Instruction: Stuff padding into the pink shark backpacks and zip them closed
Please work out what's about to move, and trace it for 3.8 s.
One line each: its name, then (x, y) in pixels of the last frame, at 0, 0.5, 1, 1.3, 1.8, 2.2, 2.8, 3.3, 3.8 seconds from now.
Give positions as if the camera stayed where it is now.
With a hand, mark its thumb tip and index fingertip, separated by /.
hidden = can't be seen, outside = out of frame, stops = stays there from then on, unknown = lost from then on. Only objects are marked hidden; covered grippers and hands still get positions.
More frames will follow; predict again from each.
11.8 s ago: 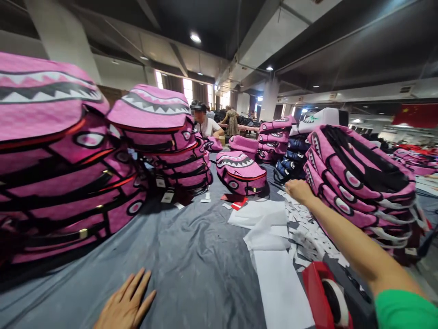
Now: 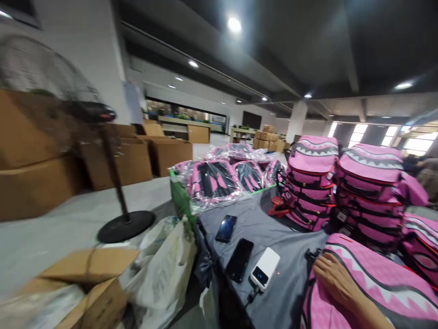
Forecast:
pink shark backpack: (373, 288) (354, 284) outside outside (352, 327) (353, 319) outside outside outside

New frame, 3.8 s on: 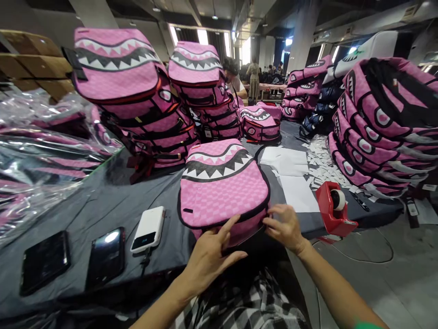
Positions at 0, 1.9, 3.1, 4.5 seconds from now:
white tissue paper sheet: (298, 193) (293, 193) (228, 273) (252, 234)
left hand: (244, 245)/(242, 215) (253, 216)/(256, 207) (202, 242)/(202, 244) (230, 248)/(240, 242)
right hand: (260, 225)/(257, 224) (280, 168)/(280, 166) (250, 244)/(249, 247) unknown

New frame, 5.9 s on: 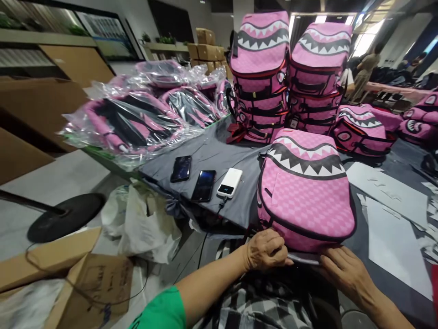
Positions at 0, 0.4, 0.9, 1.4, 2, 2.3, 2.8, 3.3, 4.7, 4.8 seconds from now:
pink shark backpack: (306, 190) (302, 188) (322, 179) (316, 182) (306, 189) (305, 191) (303, 191) (301, 189) stops
white tissue paper sheet: (302, 258) (305, 249) (347, 219) (326, 222) (306, 242) (308, 257) (310, 261) (304, 261) (313, 256) (310, 253)
left hand: (293, 265)/(284, 251) (283, 240)/(284, 238) (312, 194)/(316, 203) (298, 206)/(311, 205) (280, 232)/(289, 237) (293, 262)/(293, 255) (301, 250)/(294, 249) (303, 252)/(301, 250) (296, 253)/(301, 252) (295, 252)/(300, 252)
right hand: (318, 262)/(318, 262) (331, 253)/(334, 256) (381, 223)/(379, 231) (352, 244)/(347, 241) (336, 254)/(324, 253) (333, 256)/(324, 254) (325, 249)/(326, 256) (314, 246)/(309, 248) (331, 286)/(330, 276) (325, 278)/(325, 263)

